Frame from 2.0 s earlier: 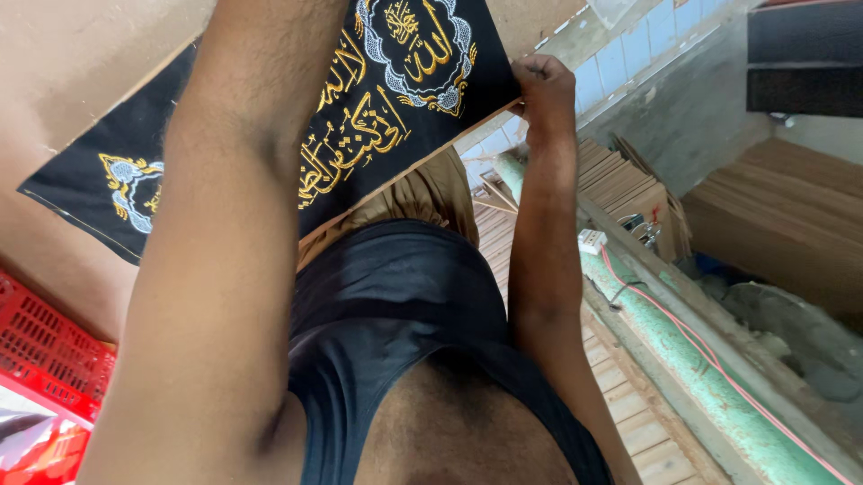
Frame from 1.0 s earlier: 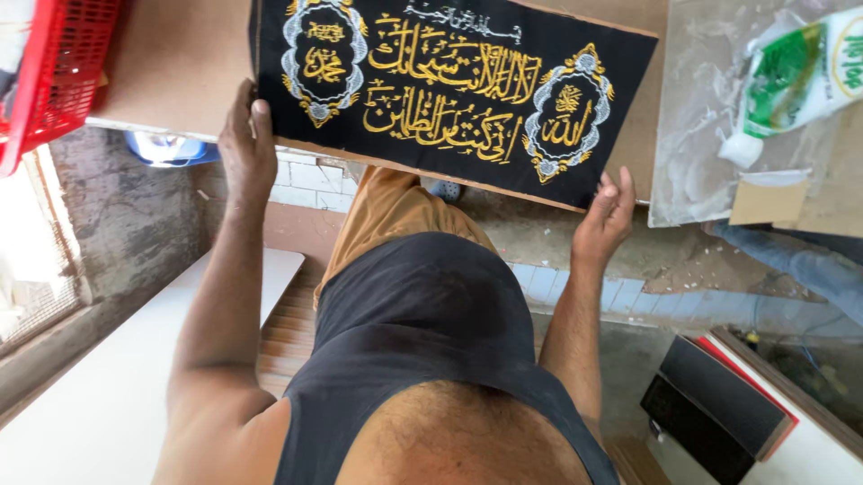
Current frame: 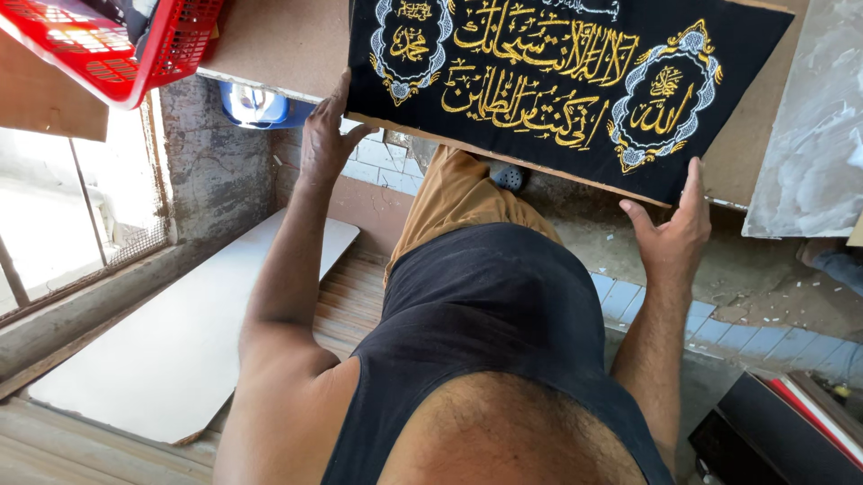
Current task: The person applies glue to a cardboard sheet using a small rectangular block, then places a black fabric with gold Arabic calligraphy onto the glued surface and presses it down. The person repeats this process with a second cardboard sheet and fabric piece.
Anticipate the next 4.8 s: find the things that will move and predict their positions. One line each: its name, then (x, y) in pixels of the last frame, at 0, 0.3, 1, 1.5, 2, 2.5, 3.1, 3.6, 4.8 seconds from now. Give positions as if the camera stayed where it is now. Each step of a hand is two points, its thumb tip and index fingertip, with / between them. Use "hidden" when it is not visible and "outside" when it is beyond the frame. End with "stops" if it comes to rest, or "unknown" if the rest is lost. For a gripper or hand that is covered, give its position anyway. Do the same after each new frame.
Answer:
black calligraphy fabric on cardboard backing: (539, 78) (553, 83) (540, 81) (543, 76) (546, 80) (547, 78) (560, 54) (575, 46) (594, 81)
left hand: (377, 128)/(345, 70) (381, 122)/(377, 87) (375, 122)/(365, 91) (370, 120)/(363, 88) (377, 122)/(378, 108) (386, 113)/(371, 82) (445, 4)/outside outside unknown
right hand: (618, 203)/(697, 163) (648, 207)/(692, 185) (643, 197)/(680, 176) (652, 196)/(685, 178) (657, 196)/(677, 182) (670, 196)/(684, 183) (722, 108)/(780, 73) (702, 56)/(789, 13) (609, 71)/outside

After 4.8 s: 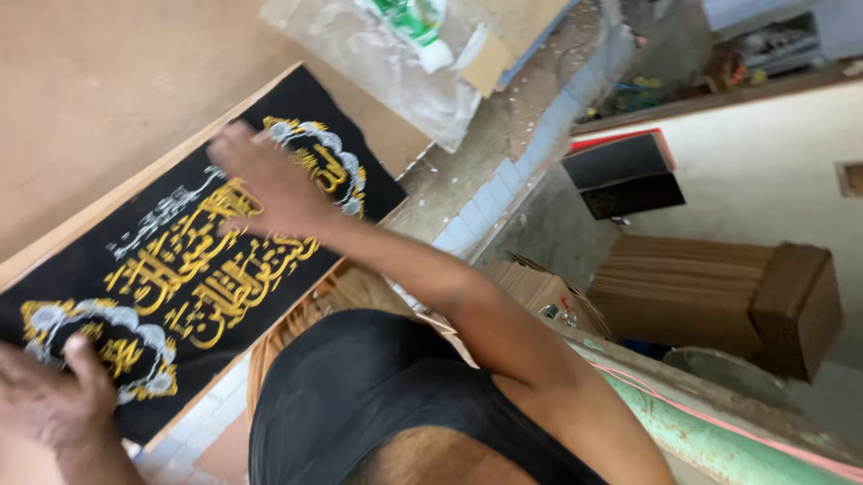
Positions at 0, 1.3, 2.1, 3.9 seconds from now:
black calligraphy fabric on cardboard backing: (216, 256) (252, 259) (230, 278) (215, 303)
right hand: (217, 238)/(204, 144) (348, 177)/(364, 112) (300, 215)/(298, 146) (204, 306)/(193, 264)

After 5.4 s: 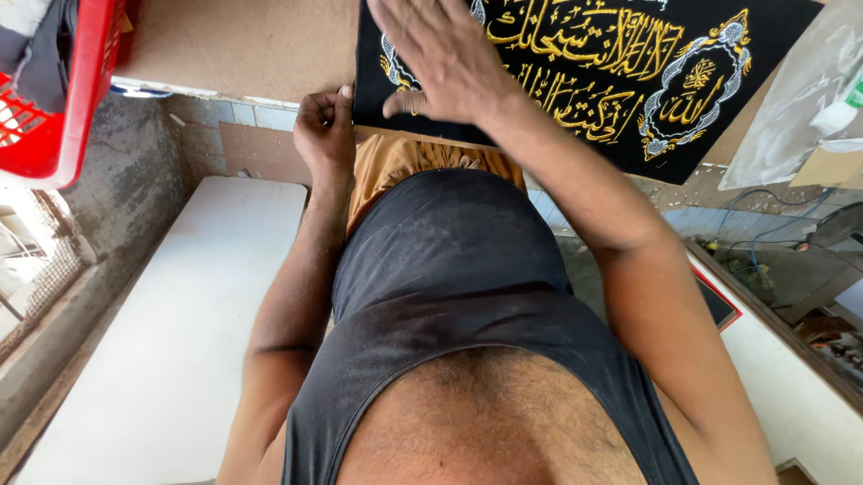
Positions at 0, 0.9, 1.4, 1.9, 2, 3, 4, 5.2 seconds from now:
black calligraphy fabric on cardboard backing: (566, 61) (732, 113) (844, 181) (708, 144) (698, 147) outside outside outside
large brown cardboard sheet: hidden hidden hidden hidden hidden hidden (679, 82) (617, 124)
small rectangular glue spreader block: (829, 164) (829, 164) (829, 164) (829, 164) (829, 164) (829, 164) (829, 164) (795, 207)
left hand: (346, 85)/(341, 97) (575, 11)/outside (531, 27)/outside (441, 149)/(366, 106) (420, 172)/(360, 152) (572, 194)/(559, 190) outside (670, 46)/(657, 4)

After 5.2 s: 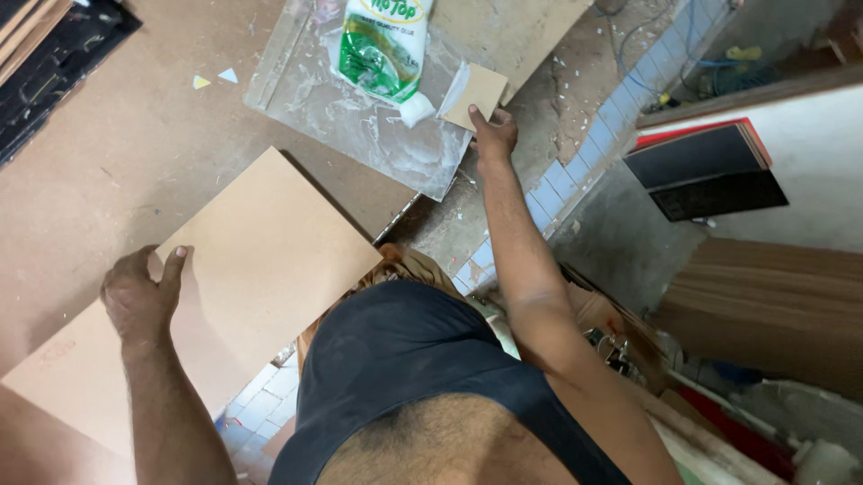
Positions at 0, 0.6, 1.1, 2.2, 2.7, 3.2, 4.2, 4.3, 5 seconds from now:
large brown cardboard sheet: (222, 303) (229, 314) (234, 308) (282, 220) hidden hidden (278, 232) (283, 232) (306, 227)
small rectangular glue spreader block: (473, 96) (441, 122) (439, 149) (345, 190) (225, 268) (290, 296) (252, 341) (257, 342) (440, 262)
left hand: (183, 254)/(153, 255) (197, 256)/(170, 264) (182, 282)/(163, 272) (163, 245)/(126, 226) unknown
right hand: (474, 108)/(486, 110) (453, 139)/(442, 123) (447, 166)/(444, 160) (370, 205)/(371, 190) (263, 289)/(256, 273) (321, 292)/(316, 283) (275, 340)/(267, 331) (276, 340)/(267, 331) (449, 266)/(445, 254)

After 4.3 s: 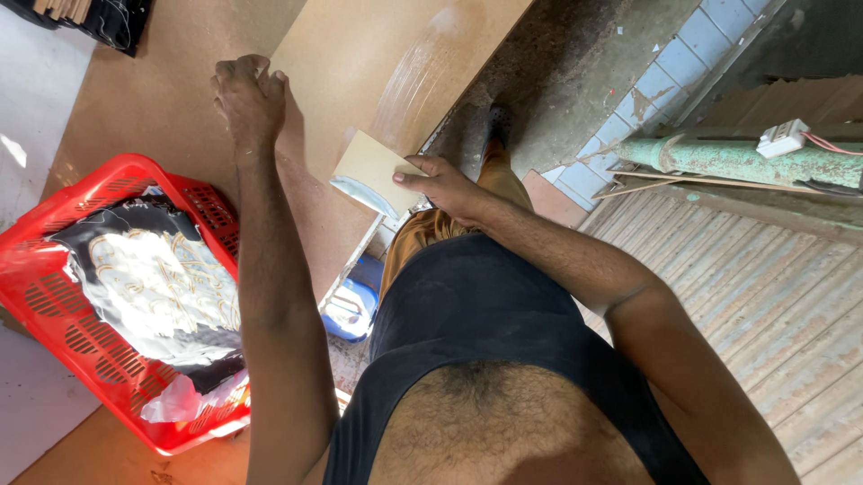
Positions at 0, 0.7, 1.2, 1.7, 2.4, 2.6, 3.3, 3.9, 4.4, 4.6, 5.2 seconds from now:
large brown cardboard sheet: (402, 65) (424, 48) (439, 56) (433, 57) (431, 56) (433, 44) (371, 115) (378, 112) (382, 114) (378, 115) (383, 100)
small rectangular glue spreader block: (379, 175) (593, 64) (496, 153) (461, 125) (472, 142) (568, 81) (514, 28) (514, 45) outside outside outside
left hand: (279, 79)/(260, 64) (410, 107)/(387, 102) (407, 97)/(372, 40) (407, 101)/(371, 45) (408, 102)/(371, 48) (430, 108)/(386, 59) (368, 246)/(320, 229) (376, 242)/(325, 237) (377, 242)/(320, 241) (380, 241)/(325, 238) (383, 224)/(334, 221)
right hand: (397, 177)/(390, 172) (603, 88)/(598, 74) (505, 163)/(498, 145) (488, 136)/(482, 128) (505, 149)/(497, 143) (580, 98)/(574, 88) (538, 34)/(534, 10) (537, 43)/(529, 18) outside outside outside

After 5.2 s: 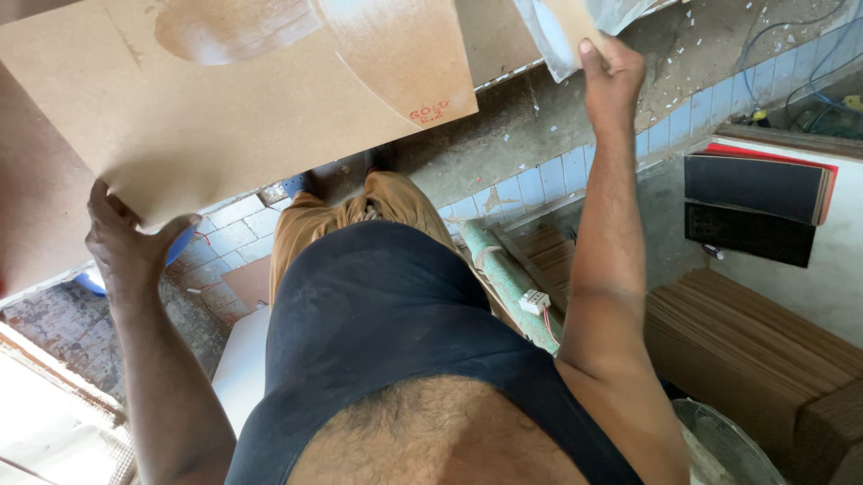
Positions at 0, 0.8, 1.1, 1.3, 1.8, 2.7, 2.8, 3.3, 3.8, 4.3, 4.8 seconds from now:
large brown cardboard sheet: (243, 74) (313, 61) (347, 54) (349, 52) (322, 30) (329, 24) (331, 25) (330, 38) (311, 46) (237, 57) (239, 76)
small rectangular glue spreader block: (572, 24) (457, 73) (346, 87) (213, 175) outside outside outside (268, 108) (291, 144) (410, 120) (447, 126)
left hand: (182, 215)/(104, 187) (139, 104)/(132, 105) (171, 67)/(160, 65) (170, 54)/(158, 51) (159, 41)/(156, 45) (163, 37)/(154, 40) (166, 37)/(156, 41) (160, 52)/(151, 51) (141, 58)/(128, 51) (77, 89)/(72, 102) (35, 107)/(11, 117)
right hand: (584, 41)/(582, 25) (465, 119)/(466, 102) (360, 121)/(361, 104) (255, 175)/(254, 165) (375, 14)/(381, 13) (428, 1)/outside outside (311, 128)/(308, 123) (333, 150)/(334, 144) (419, 146)/(419, 132) (454, 150)/(452, 136)

